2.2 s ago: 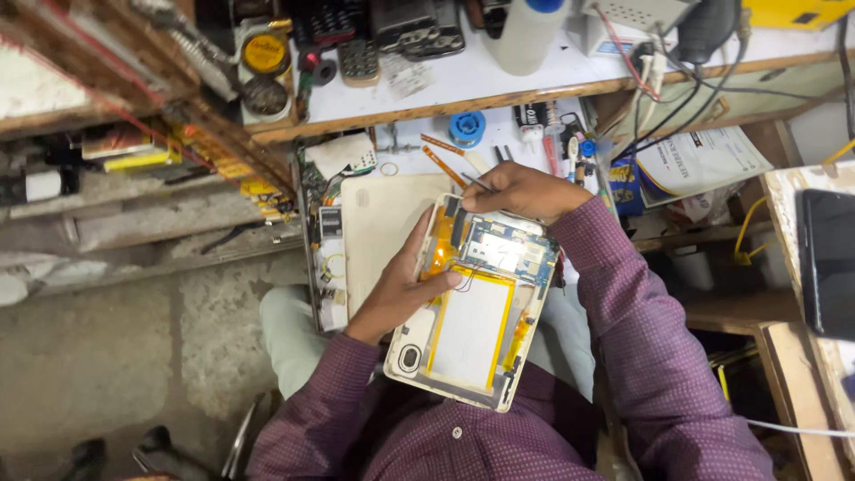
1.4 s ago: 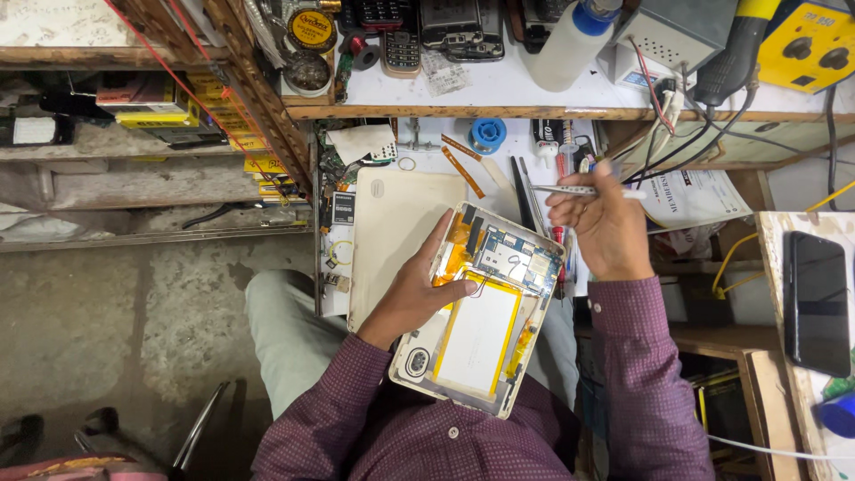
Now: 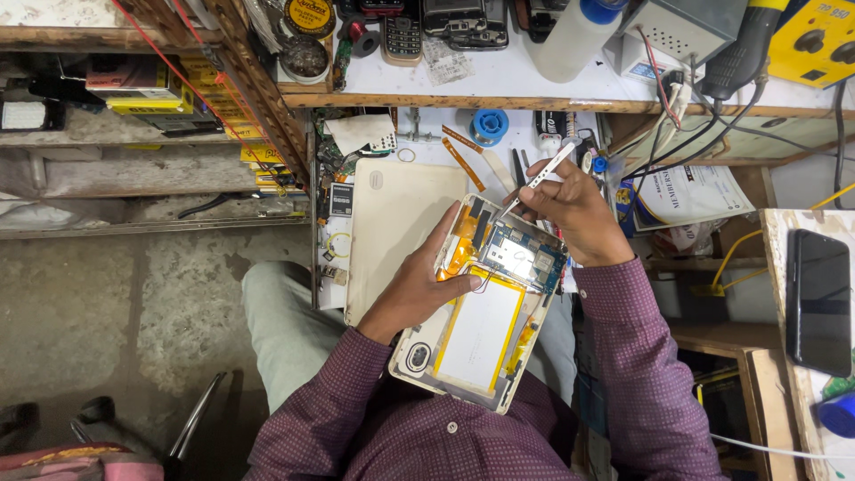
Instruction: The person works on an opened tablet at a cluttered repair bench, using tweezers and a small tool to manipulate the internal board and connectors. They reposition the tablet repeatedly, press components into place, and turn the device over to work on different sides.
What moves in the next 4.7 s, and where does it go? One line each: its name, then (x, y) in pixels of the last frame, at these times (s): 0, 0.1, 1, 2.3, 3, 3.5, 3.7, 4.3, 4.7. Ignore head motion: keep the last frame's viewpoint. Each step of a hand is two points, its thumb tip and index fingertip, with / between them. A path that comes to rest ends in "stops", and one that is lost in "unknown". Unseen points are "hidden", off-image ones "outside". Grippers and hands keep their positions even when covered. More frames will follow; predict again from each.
opened white tablet with exposed battery and board: (481, 303) (482, 302) (489, 297) (491, 286) (493, 280) stops
metal tweezers: (537, 179) (538, 178) (534, 183) (569, 230) (556, 235) (559, 232) (559, 234) (552, 236) (542, 234)
left hand: (478, 284)/(453, 202) (480, 282)/(456, 201) (489, 278)/(464, 196) (488, 255)/(464, 186) (489, 246)/(467, 180) (492, 244)/(470, 178) stops
right hand: (525, 192)/(531, 176) (524, 191)/(529, 175) (526, 190)/(529, 181) (552, 231)/(565, 229) (537, 234)/(537, 221) (542, 229)/(540, 212) (544, 232)/(541, 216) (538, 230)/(536, 216) (530, 231)/(528, 217)

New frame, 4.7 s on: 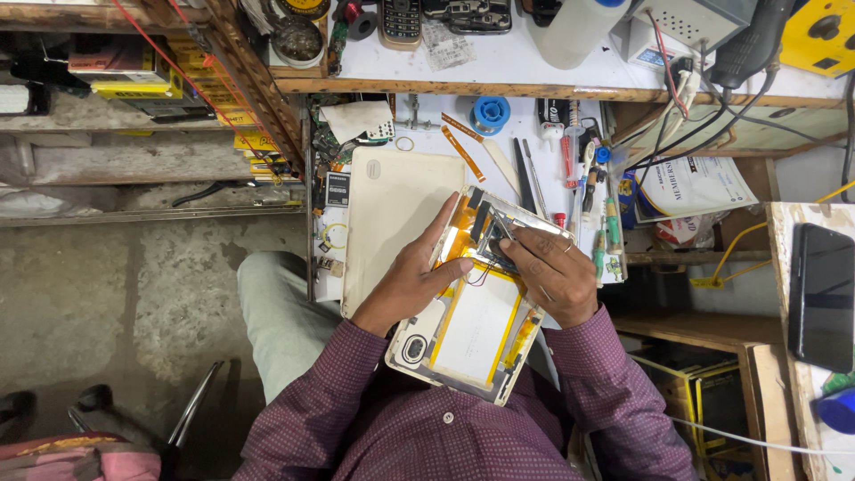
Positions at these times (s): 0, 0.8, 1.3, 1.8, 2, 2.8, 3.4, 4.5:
opened white tablet with exposed battery and board: (476, 297) (475, 297) (478, 292) (491, 299) (493, 300) (498, 308) (496, 307) (500, 302)
metal tweezers: (522, 255) (525, 251) (597, 208) hidden hidden hidden hidden hidden
left hand: (471, 264)/(453, 193) (469, 265)/(451, 193) (466, 260)/(443, 193) (481, 270)/(465, 198) (484, 270)/(468, 199) (499, 225)/(492, 224) (495, 231)/(492, 228) (477, 212)/(494, 201)
right hand: (510, 251)/(507, 238) (514, 245)/(510, 231) (589, 191)/(574, 189) (517, 215)/(497, 200) (519, 223)/(494, 199) (511, 228)/(484, 203) stops

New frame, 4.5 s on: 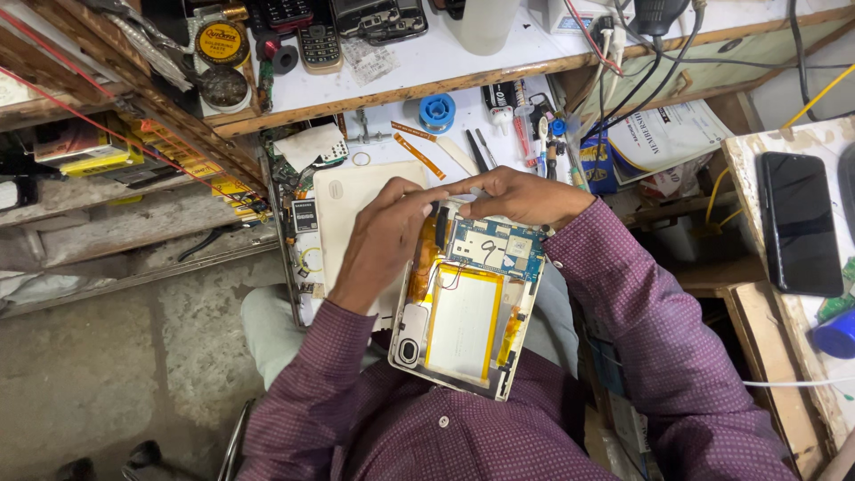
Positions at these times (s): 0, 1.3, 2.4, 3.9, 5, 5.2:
right hand: (462, 215)/(437, 197) (460, 210)/(433, 194) (447, 218)/(446, 212) (448, 216)/(458, 221) (452, 214)/(452, 219) (451, 213)/(448, 218)

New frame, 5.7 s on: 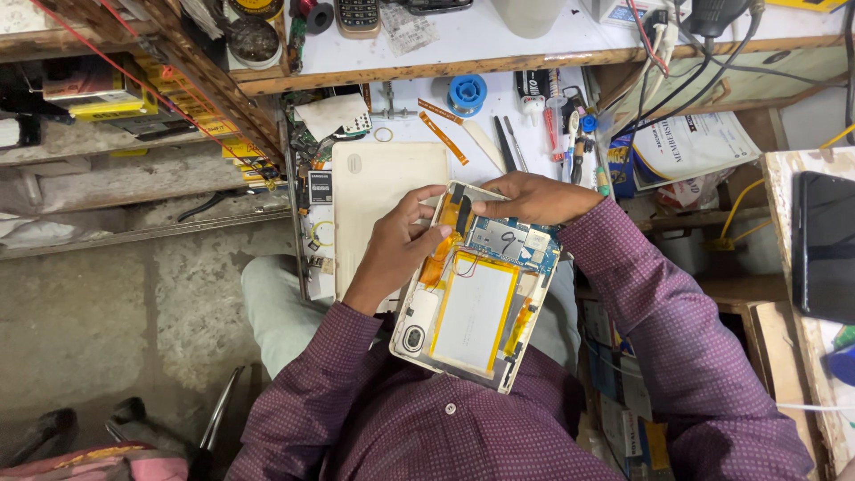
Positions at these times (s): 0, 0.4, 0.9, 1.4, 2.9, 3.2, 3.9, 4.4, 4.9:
opened white tablet with exposed battery and board: (476, 287) (477, 289) (475, 290) (475, 290) (476, 289) (476, 288) (450, 270) (412, 281) (421, 280)
metal tweezers: hidden hidden hidden hidden hidden hidden (621, 145) (570, 195) (536, 203)
left hand: (447, 230)/(443, 191) (451, 226)/(456, 193) (457, 204)/(452, 198) (456, 202)/(453, 199) (449, 228)/(441, 190) (457, 242)/(444, 199) (433, 229)/(423, 176) (408, 232)/(408, 184) (427, 232)/(433, 187)
right hand: (473, 209)/(462, 213) (478, 195)/(470, 213) (476, 194)/(467, 211) (474, 195)/(465, 210) (479, 190)/(472, 214) (480, 189)/(471, 211) (666, 60)/(622, 106) (664, 180)/(578, 192) (545, 214)/(543, 201)

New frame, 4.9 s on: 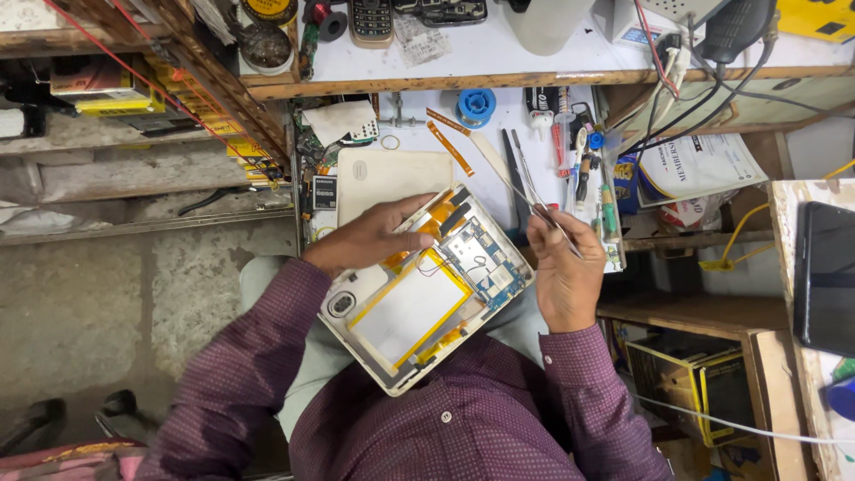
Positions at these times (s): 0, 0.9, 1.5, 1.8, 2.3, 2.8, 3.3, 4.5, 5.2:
opened white tablet with exposed battery and board: (423, 290) (431, 327) stops
metal tweezers: (545, 218) (533, 300) (525, 304) (518, 292) (517, 288) (518, 283) (517, 279) (522, 289) (523, 270)
left hand: (432, 242)/(441, 196) (454, 258)/(468, 251) (454, 257)/(467, 249) (454, 259)/(463, 246) (452, 259)/(460, 244) (453, 260)/(460, 243) (450, 260)/(460, 243) (457, 263)/(466, 245) (455, 265)/(468, 251)
right hand: (553, 230)/(551, 216) (528, 300)/(528, 283) (515, 300)/(516, 282) (514, 304)/(511, 283) (512, 300)/(509, 283) (514, 300)/(512, 280) (513, 294)/(512, 275) (511, 279)/(523, 276) (512, 268)/(519, 266)

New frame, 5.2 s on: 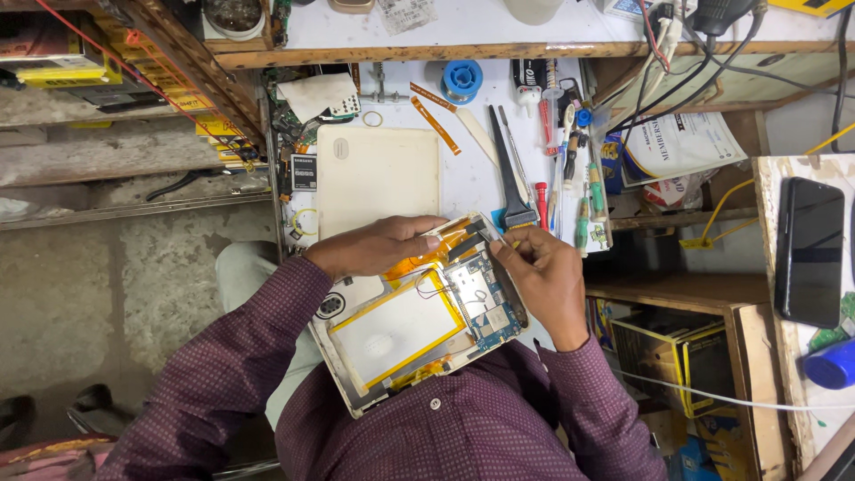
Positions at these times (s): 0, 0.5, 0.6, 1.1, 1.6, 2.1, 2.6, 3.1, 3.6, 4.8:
opened white tablet with exposed battery and board: (417, 314) (417, 314) (419, 315) (414, 309) (435, 308) (452, 321) (449, 322) (447, 318) (445, 318) (439, 316)
metal tweezers: (508, 247) (504, 245) (506, 243) (504, 245) (529, 251) (541, 280) (541, 288) (541, 285) (544, 285) (535, 259)
left hand: (438, 244)/(451, 229) (436, 243)/(450, 230) (437, 244)/(450, 231) (438, 241)/(448, 233) (493, 251)/(456, 259) (507, 270)/(467, 274) (503, 269)/(456, 279) (502, 267)/(453, 277) (500, 267)/(452, 275) (495, 264)/(451, 270)
right hand: (496, 246)/(504, 244) (493, 245)/(504, 244) (493, 243)/(500, 243) (494, 245)/(503, 240) (523, 258)/(528, 256) (536, 286)/(541, 282) (537, 295)/(543, 288) (535, 291)/(540, 280) (537, 290)/(539, 277) (519, 259)/(521, 242)

